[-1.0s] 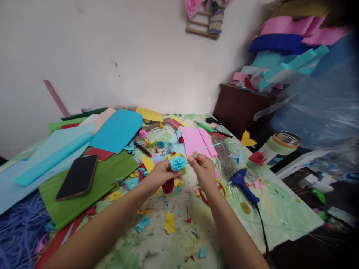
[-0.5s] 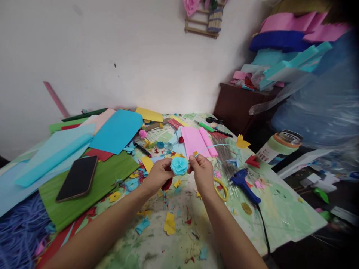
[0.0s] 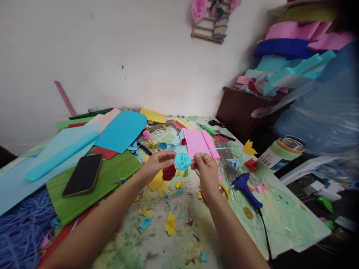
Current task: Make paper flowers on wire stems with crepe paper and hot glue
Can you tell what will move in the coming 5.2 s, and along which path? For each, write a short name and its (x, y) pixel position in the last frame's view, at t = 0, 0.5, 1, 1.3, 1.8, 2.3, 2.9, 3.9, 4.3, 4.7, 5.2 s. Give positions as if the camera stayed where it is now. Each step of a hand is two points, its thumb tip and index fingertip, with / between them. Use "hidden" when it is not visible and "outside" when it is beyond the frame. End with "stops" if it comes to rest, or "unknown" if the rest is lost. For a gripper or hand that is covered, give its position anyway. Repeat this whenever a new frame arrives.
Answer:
wire stem bunch with blue, red and yellow paper flowers: (182, 161) (179, 147) (168, 140) (150, 133) (127, 156) (133, 153) (143, 155) (145, 154) (146, 155) (148, 155) (151, 157)
left hand: (175, 161)/(177, 158) (170, 159)/(170, 149) (135, 137)/(134, 133) (156, 161)/(157, 158) (144, 151)/(143, 152) (149, 151)/(149, 151) (155, 155)/(155, 153) (159, 156)/(159, 153) (160, 156)/(160, 155) (161, 157)/(161, 155) (166, 158)/(165, 158)
right hand: (197, 153)/(194, 160) (195, 138)/(193, 146) (185, 132)/(183, 141) (168, 131)/(168, 140) (150, 146)/(149, 155) (182, 138)/(181, 141) (186, 183)/(191, 187) (190, 176)/(190, 172) (189, 174)/(189, 171) (184, 165)/(182, 167) (172, 169)/(170, 170)

